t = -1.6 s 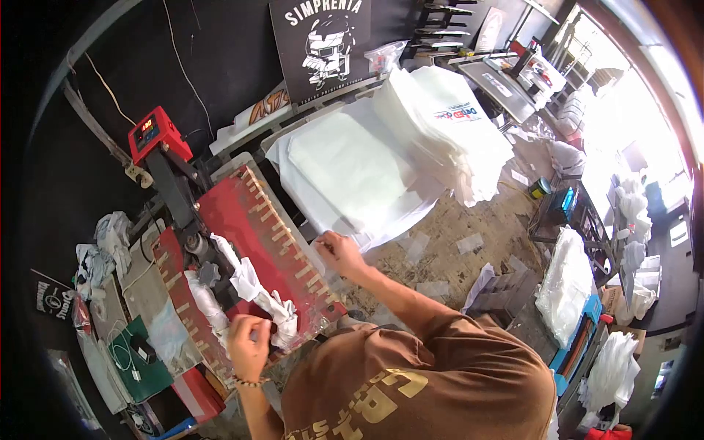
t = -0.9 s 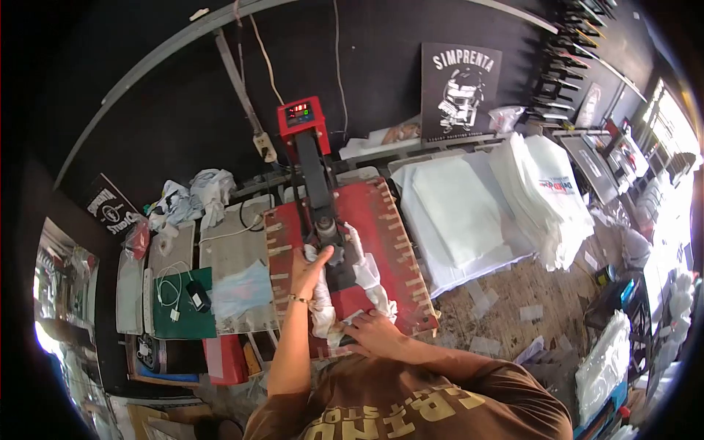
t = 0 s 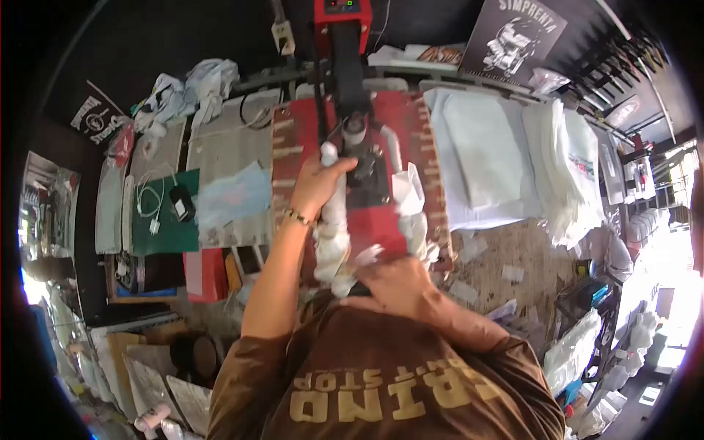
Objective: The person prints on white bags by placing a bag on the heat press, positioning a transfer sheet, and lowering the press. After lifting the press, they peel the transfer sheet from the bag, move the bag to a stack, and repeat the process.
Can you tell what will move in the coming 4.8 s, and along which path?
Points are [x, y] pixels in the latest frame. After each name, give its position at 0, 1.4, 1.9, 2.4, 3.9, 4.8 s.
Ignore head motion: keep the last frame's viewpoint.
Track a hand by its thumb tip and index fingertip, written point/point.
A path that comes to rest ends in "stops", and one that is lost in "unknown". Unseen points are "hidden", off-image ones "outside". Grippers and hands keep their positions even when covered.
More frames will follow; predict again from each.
red heat press platen with lever handle: [361, 187] [363, 124] stops
white tote bag: hidden [370, 263] [365, 248] [368, 242] [364, 227] [364, 227]
left hand: [354, 153]/[342, 153] [319, 240]/[302, 230] [308, 239]/[299, 233] [311, 217]/[304, 211] [343, 222]/[342, 221] [367, 246]/[367, 245]
right hand: [346, 301]/[360, 262] [422, 245]/[432, 232] [417, 253]/[431, 232] [419, 231]/[431, 215] [415, 225]/[422, 204] [416, 226]/[423, 205]

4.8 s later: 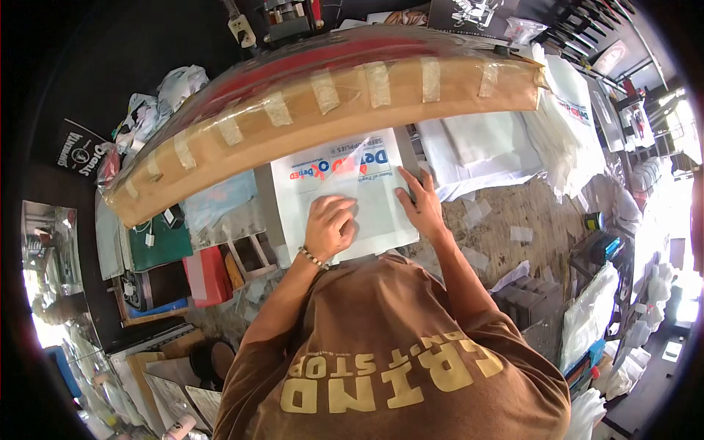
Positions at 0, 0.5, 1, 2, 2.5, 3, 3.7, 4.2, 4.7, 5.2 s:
white tote bag: [343, 198] [343, 198] [343, 198] [304, 338] outside [365, 439] hidden hidden hidden hidden
white tote bag: [481, 135] [481, 135] [481, 135] [466, 89] [455, 96] [533, 95] [445, 205] [345, 192] [355, 195] [353, 200]
clear transfer sheet with logo: [343, 173] [353, 179] [421, 246] hidden hidden hidden hidden hidden hidden hidden
left hand: [348, 218]/[348, 217] [358, 232]/[359, 230] [426, 255]/[437, 228] [298, 371]/[280, 373] outside [308, 317]/[297, 309] [413, 196]/[408, 197] [289, 157]/[283, 158] [289, 155]/[282, 152] [297, 154]/[281, 147]
right hand: [399, 189]/[403, 166] [401, 189]/[403, 166] [487, 185]/[490, 178] [430, 124]/[438, 102] [442, 97]/[449, 104] [534, 107]/[537, 117] [499, 221]/[482, 219] [427, 236]/[412, 219] [399, 241]/[396, 237] [396, 250]/[410, 257]

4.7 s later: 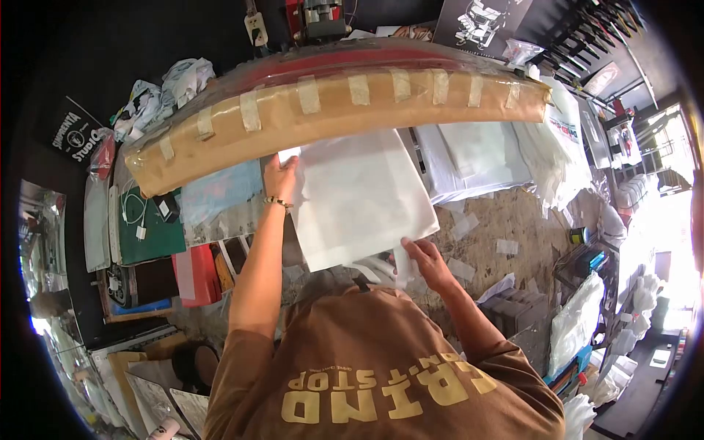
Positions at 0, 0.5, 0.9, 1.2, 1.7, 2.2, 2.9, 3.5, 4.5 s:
red heat press platen with lever handle: [336, 88] [336, 88] [336, 88] [336, 88] [336, 88] [336, 88] [336, 88] [323, 94] [340, 162]
white tote bag: [361, 198] [359, 203] [352, 209] [352, 209] [352, 209] [352, 209] [352, 209] [352, 209] hidden
clear transfer sheet with logo: hidden hidden [214, 198] [226, 193] [321, 179] [357, 161] [354, 159] [354, 159] hidden
left hand: [297, 155]/[290, 152] [305, 154]/[289, 146] [226, 185]/[219, 168] [219, 191]/[216, 170] [297, 161]/[294, 149] [371, 183]/[366, 163] [414, 301]/[427, 261] unknown
right hand: [402, 243]/[398, 240] [397, 253]/[409, 261] [358, 205]/[374, 170] [357, 210]/[376, 176] [357, 206]/[377, 168] [394, 191]/[400, 163] [390, 193]/[394, 163] [392, 194]/[399, 160] [423, 198]/[405, 201]

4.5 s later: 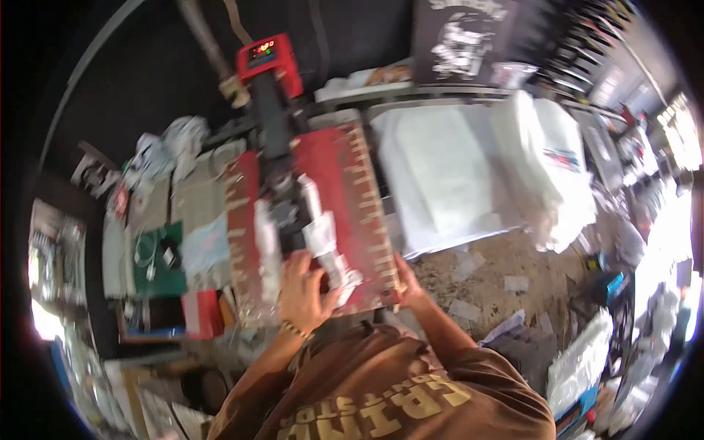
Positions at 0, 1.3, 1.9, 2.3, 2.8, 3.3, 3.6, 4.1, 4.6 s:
red heat press platen with lever handle: [308, 225] [315, 221] [311, 218] [316, 214] [316, 217] [309, 219] [306, 211] [306, 220] [299, 222]
white tote bag: [563, 163] [489, 137] [461, 164] [453, 178] stops
left hand: [337, 283]/[316, 265] [323, 279]/[317, 276] [324, 279]/[317, 278] [312, 274]/[309, 272] [276, 209]/[261, 200] [281, 213]/[273, 211] [284, 217]/[263, 210] [284, 212]/[274, 204] [278, 211]/[271, 207]
right hand: [393, 257]/[378, 259] [520, 174]/[516, 158] [431, 211]/[426, 198] [396, 220]/[397, 208] [298, 318]/[293, 290] [295, 316]/[296, 293] [293, 314]/[296, 293] [297, 313]/[300, 291] [279, 333]/[291, 306]

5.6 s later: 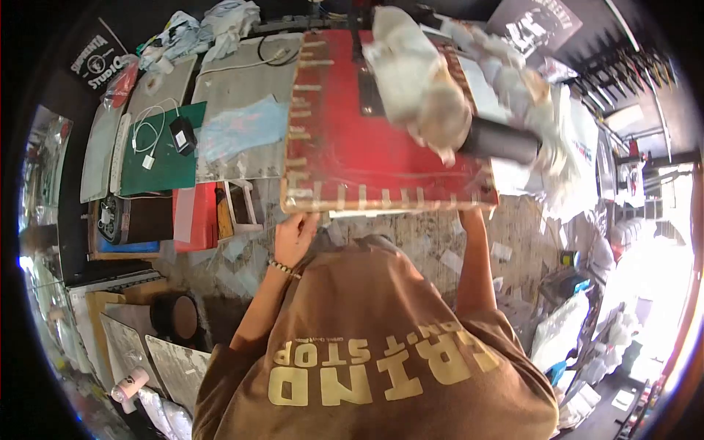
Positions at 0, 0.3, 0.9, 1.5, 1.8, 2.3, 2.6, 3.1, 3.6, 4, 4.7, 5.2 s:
white tote bag: [374, 213] [374, 213] [374, 213] [374, 213] [374, 213] [374, 213] [374, 213] [374, 213] [374, 213] [374, 213] [394, 156] [419, 182]
left hand: [314, 214]/[309, 224] [332, 207]/[324, 206] [324, 206]/[320, 205] [334, 197]/[325, 193] [379, 152]/[363, 123] [366, 124]/[360, 110] [346, 125]/[340, 111] [341, 115]/[337, 111] [380, 156]/[380, 156] [396, 188]/[399, 184] [351, 120]/[332, 113] [351, 206]/[336, 214]
right hand: [460, 191]/[466, 179] [449, 185]/[444, 180] [439, 192]/[446, 182] [438, 175]/[447, 166] [439, 176]/[456, 159] [409, 147]/[420, 121] [428, 150]/[445, 124] [435, 150]/[452, 127] [435, 151]/[449, 131] [443, 148]/[449, 130] [476, 175]/[476, 173] [454, 133]/[468, 122]

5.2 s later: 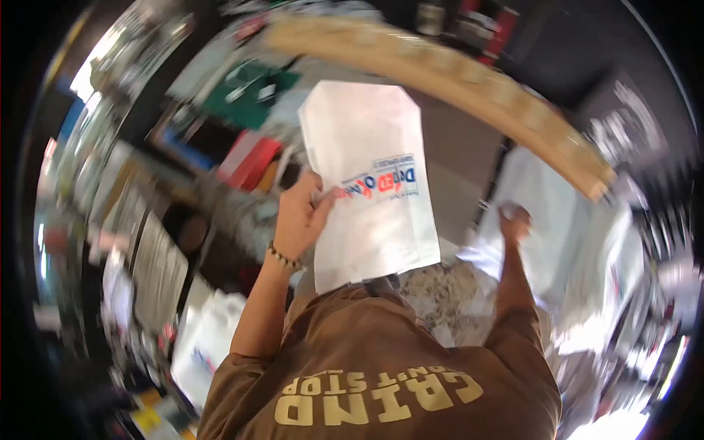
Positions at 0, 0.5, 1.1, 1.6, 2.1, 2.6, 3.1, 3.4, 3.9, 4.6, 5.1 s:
white tote bag: [371, 185] [209, 373] [234, 352] hidden hidden hidden hidden hidden hidden hidden hidden
white tote bag: [544, 225] [538, 205] [540, 233] [506, 254] [407, 193] [399, 193] stops
clear transfer sheet with logo: hidden hidden hidden hidden hidden hidden [320, 117] [310, 114] [414, 151] [425, 159] [421, 157]
left hand: [329, 192]/[313, 191] [212, 401]/[213, 407] [270, 252]/[269, 234] [483, 285]/[489, 276] [390, 137]/[391, 134] [350, 109]/[349, 101] [317, 107]/[327, 92] [317, 90]/[318, 86] [423, 172]/[432, 168] [428, 176]/[437, 158] [363, 245]/[381, 235]
right hand: [496, 207]/[515, 204] [515, 201]/[525, 198] [533, 239]/[539, 231] [488, 305]/[490, 298] [437, 269]/[434, 247] [414, 242]/[407, 252] [421, 238]/[434, 246] [416, 223]/[451, 211] [421, 225]/[455, 213] [447, 205]/[457, 184] [445, 203]/[458, 183]

